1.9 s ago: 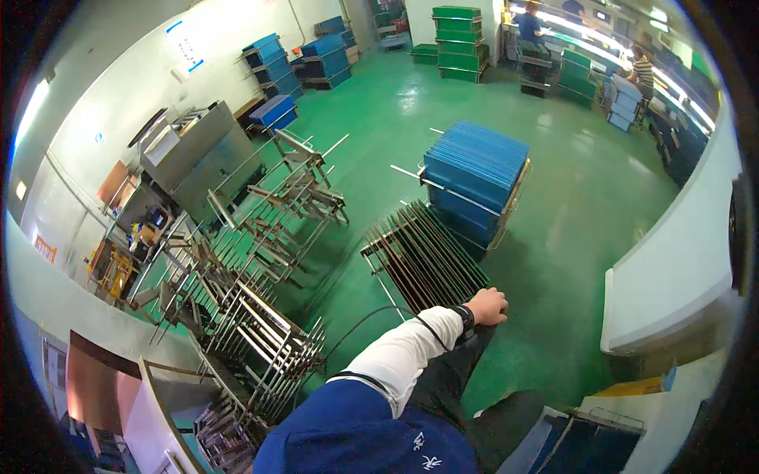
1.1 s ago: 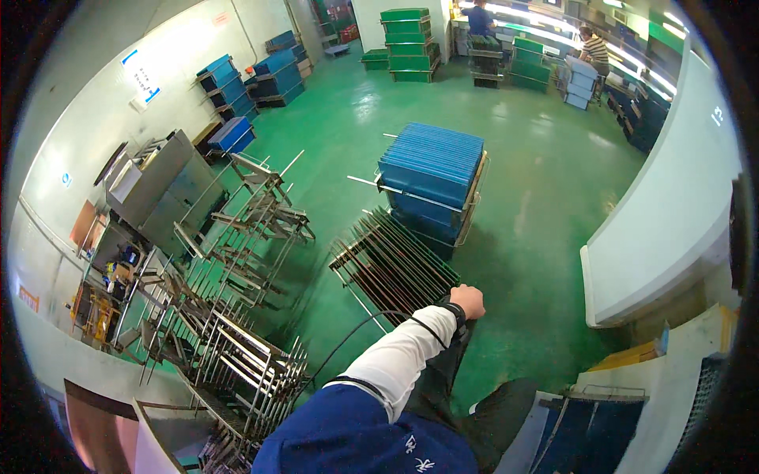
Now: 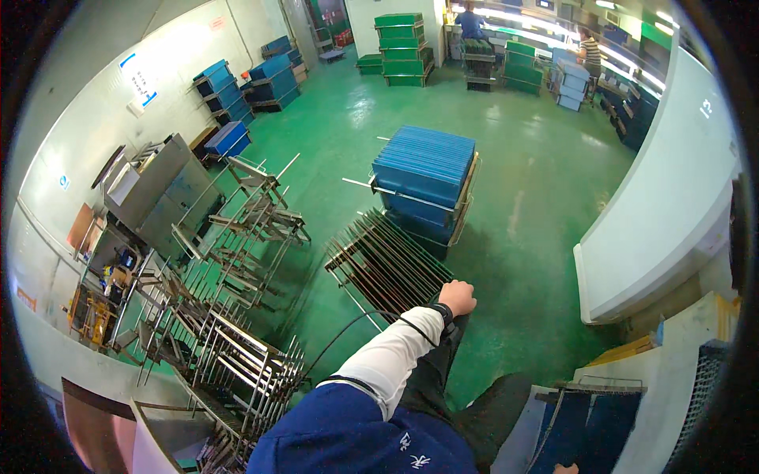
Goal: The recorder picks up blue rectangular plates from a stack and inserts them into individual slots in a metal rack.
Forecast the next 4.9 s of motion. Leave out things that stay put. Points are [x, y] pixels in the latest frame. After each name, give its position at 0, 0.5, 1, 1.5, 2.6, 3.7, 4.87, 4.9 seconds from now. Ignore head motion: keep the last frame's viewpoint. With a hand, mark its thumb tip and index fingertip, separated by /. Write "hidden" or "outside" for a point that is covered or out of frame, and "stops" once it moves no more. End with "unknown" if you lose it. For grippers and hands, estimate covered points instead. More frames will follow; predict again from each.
left hand: [472, 301]/[467, 297] [472, 301]/[466, 297] [473, 300]/[466, 297] [472, 311]/[465, 300] [470, 310]/[465, 301] [457, 301]/[449, 293] stops

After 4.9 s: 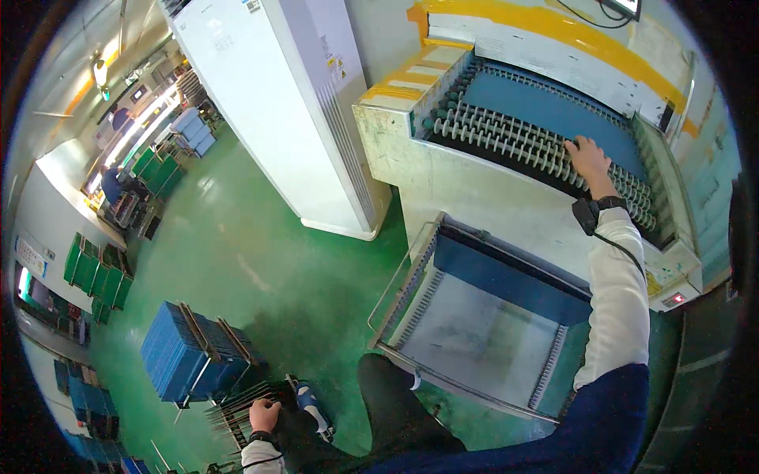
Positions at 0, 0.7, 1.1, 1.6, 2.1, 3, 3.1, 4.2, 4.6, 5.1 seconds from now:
blue rectangular plate: [510, 278] [510, 278] [492, 283] [486, 276] [499, 282] [547, 172] [546, 168] [551, 161] [555, 163] [558, 186]
right hand: [569, 143]/[580, 139] [547, 160]/[548, 153] [522, 283]/[524, 260] [519, 288]/[523, 275] [548, 269]/[554, 256] [589, 186]/[581, 187] [587, 185]/[578, 187] [557, 176]/[564, 163] [557, 176]/[565, 163] [517, 244]/[528, 219]

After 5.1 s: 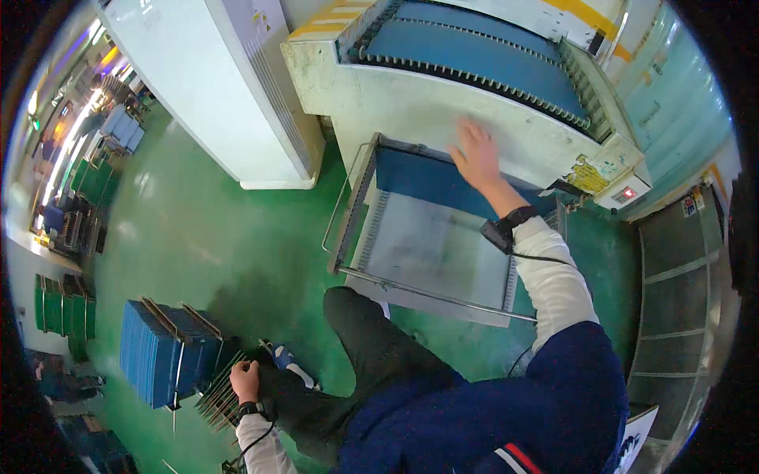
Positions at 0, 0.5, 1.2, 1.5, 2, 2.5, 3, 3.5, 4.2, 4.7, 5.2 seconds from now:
blue rectangular plate: [445, 184] [450, 190] [447, 190] [449, 172] [454, 97] [468, 99] [476, 88] [472, 77] [473, 75] [475, 71] [470, 68]
right hand: [454, 146]/[461, 122] [460, 206]/[464, 175] [470, 192]/[476, 190] [512, 163]/[515, 158] [518, 140]/[516, 140] [509, 135]/[506, 137] [514, 123]/[511, 126] [513, 113]/[509, 116] [514, 107]/[510, 109] [514, 103]/[511, 106] [513, 101]/[509, 106]

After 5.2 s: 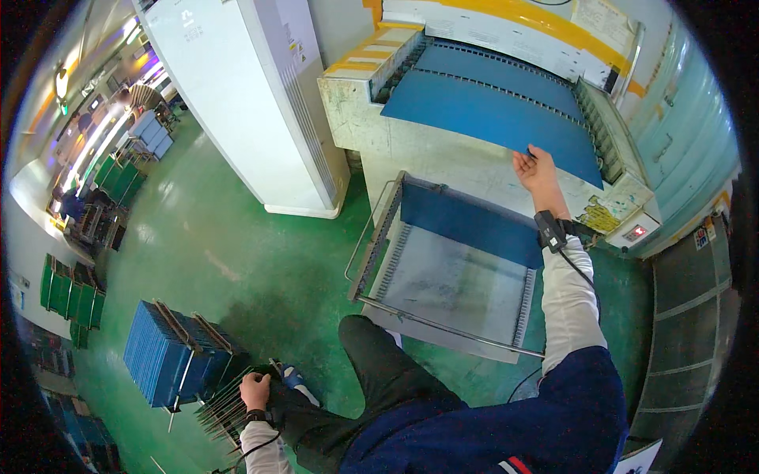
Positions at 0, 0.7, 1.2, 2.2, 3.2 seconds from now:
blue rectangular plate: [492, 115] [436, 132] stops
blue rectangular plate: [471, 225] [462, 218] [451, 227] [448, 265] [445, 266]
right hand: [530, 144]/[527, 149] [486, 202]/[493, 200] [485, 233]/[490, 226] [478, 258]/[484, 250] [477, 264]/[483, 255]

